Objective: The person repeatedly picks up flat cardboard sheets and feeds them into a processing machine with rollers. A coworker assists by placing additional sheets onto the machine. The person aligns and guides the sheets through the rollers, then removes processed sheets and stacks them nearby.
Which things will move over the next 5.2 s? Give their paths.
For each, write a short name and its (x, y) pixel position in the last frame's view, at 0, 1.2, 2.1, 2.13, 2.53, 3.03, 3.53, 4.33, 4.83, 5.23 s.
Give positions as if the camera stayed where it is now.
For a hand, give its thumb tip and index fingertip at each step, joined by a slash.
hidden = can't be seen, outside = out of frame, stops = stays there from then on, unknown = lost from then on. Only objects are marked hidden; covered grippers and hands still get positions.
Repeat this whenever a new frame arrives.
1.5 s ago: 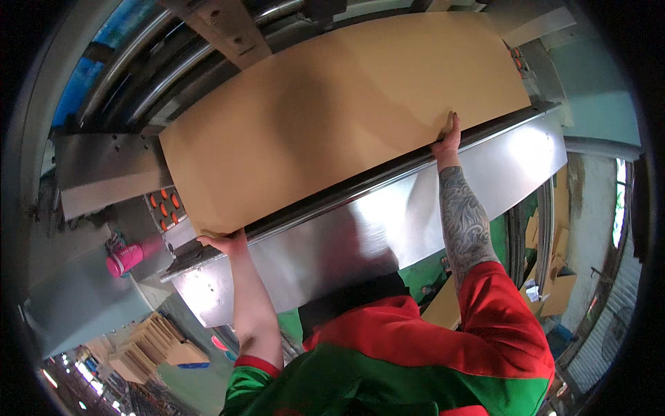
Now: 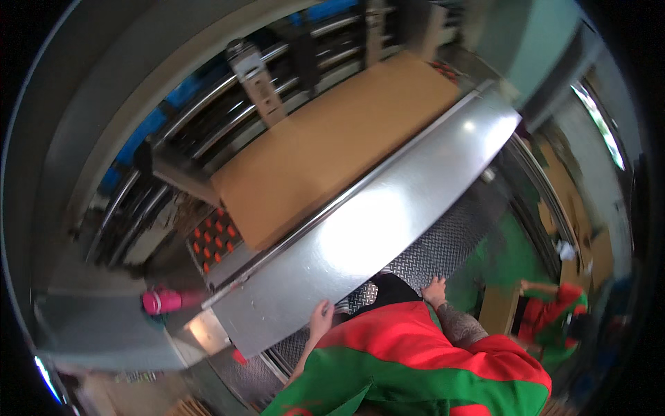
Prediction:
left hand: (332, 306)/(328, 300) (308, 332)/(304, 313) (307, 325)/(289, 301) (307, 325)/(289, 302) (308, 330)/(292, 307) (314, 331)/(296, 306) (315, 332)/(300, 308) (298, 334)/(298, 317) (288, 345)/(288, 331) (301, 349)/(290, 324)
right hand: (421, 287)/(432, 273) (383, 381)/(389, 378) (390, 384)/(394, 383) (390, 385)/(394, 383) (393, 389)/(398, 385) (407, 386)/(407, 385) (408, 383)/(410, 385) (352, 408)/(355, 408) (366, 376)/(373, 371) (369, 388)/(377, 384)

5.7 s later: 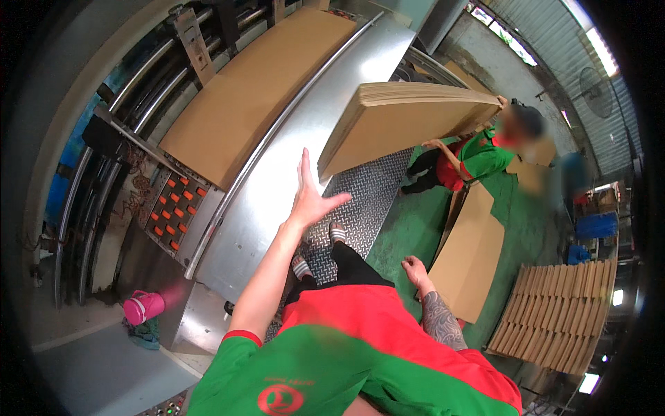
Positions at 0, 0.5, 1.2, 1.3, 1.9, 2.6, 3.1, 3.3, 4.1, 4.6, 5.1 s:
stack of flat brown cardboard sheets: (405, 120) (405, 120) (318, 119) (311, 126) (305, 134) (329, 101) (323, 94) (305, 113) (299, 127) stops
left hand: (347, 197)/(300, 151) (331, 140)/(299, 109) (256, 249)/(216, 234) (255, 258)/(213, 243) (203, 285)/(198, 245) (224, 286)/(218, 262) (209, 267)/(202, 243) (214, 248)/(212, 224) (227, 231)/(216, 209) (233, 230)/(237, 199) (235, 227)/(237, 197)
right hand: (402, 262)/(406, 257) (431, 128)/(442, 102) (352, 104)/(332, 77) (341, 115)/(321, 88) (343, 115)/(311, 76) (348, 91)/(331, 68) (350, 85)/(319, 56) (347, 75)/(323, 51) (354, 68)/(325, 44) (356, 68)/(333, 45) (356, 68)/(331, 42)

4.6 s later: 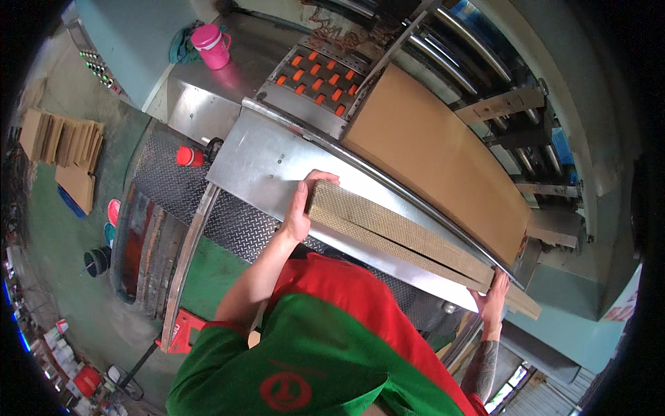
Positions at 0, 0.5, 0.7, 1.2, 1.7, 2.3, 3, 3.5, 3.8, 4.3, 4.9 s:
left hand: (299, 181)/(335, 178) (301, 183)/(338, 178) (297, 186)/(327, 157) (301, 189)/(333, 164) (299, 193)/(333, 191) (298, 194)/(333, 192) (297, 197)/(333, 189) (325, 221)/(329, 185) stops

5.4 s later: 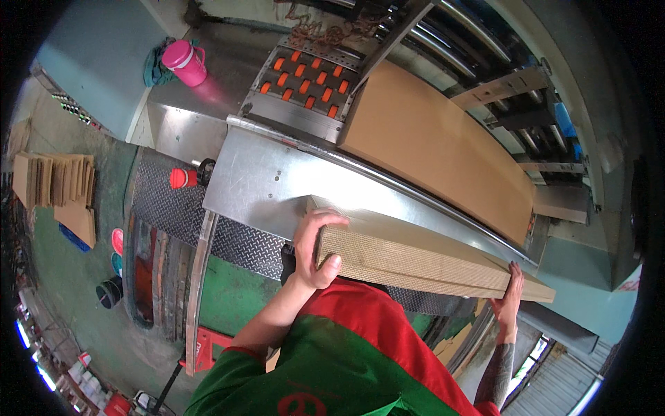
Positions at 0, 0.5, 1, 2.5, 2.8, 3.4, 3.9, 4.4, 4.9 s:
stack of flat brown cardboard sheets: (426, 258) (421, 257) (412, 256) (415, 258) (417, 258) (417, 258) (418, 258) stops
left hand: (341, 256)/(339, 219) (345, 264)/(342, 224) (346, 274)/(343, 233) (340, 268)/(337, 229) (340, 266)/(337, 228) (338, 265)/(336, 227) stops

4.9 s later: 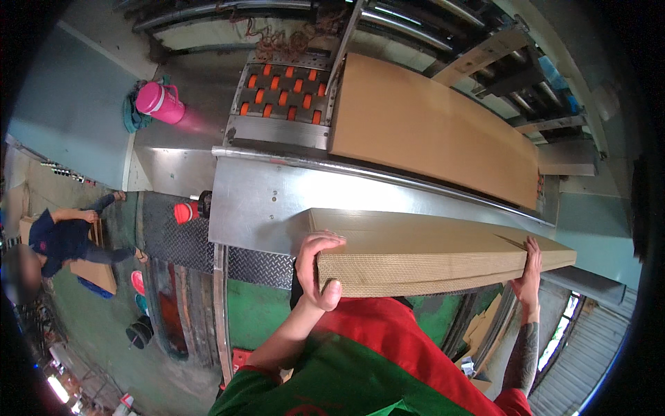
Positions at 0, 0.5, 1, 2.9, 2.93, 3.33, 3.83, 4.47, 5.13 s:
stack of flat brown cardboard sheets: (432, 256) (446, 255) (448, 258) (448, 262) (450, 263) (461, 259) (488, 273) (491, 280) (492, 278)
left hand: (341, 282)/(334, 242) (341, 270)/(333, 230) (346, 272)/(339, 239) (330, 265)/(327, 227) (329, 265)/(326, 227) (310, 259)/(310, 222) (303, 289)/(316, 260) (342, 308)/(343, 265) (325, 300)/(341, 271)
right hand: (510, 274)/(526, 242) (508, 268)/(527, 238) (506, 275)/(528, 237) (473, 176)/(472, 167) (473, 176)/(472, 166) (503, 251)/(517, 212) (499, 287)/(519, 257) (503, 288)/(528, 256) (502, 287)/(527, 258)

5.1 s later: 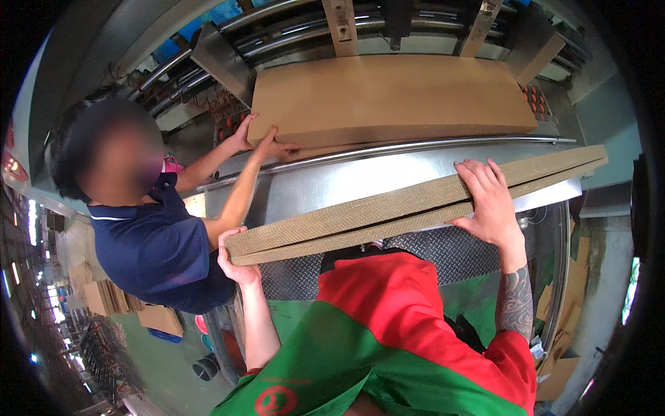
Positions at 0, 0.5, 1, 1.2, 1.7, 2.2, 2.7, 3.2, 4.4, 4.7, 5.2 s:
stack of flat brown cardboard sheets: (405, 208) (410, 223) (395, 278) (394, 299) (402, 304) (477, 245) (560, 331) (450, 409) (417, 382) stops
left hand: (217, 249)/(234, 231) (220, 275)/(234, 254) (194, 360)/(203, 340) (189, 383)/(197, 365) (194, 391)/(196, 377) (235, 245)/(246, 237) (285, 214)/(310, 205) (414, 312)/(420, 315) (344, 359)/(337, 356) (349, 344)/(346, 346) (345, 332)/(343, 330)
right hand: (454, 221)/(461, 165) (450, 245)/(469, 196) (512, 255)/(506, 246) (440, 263)/(427, 261) (409, 254)/(391, 244) (495, 324)/(496, 300) outside outside (394, 412)/(392, 414) (353, 395)/(352, 394) (369, 368)/(370, 367)

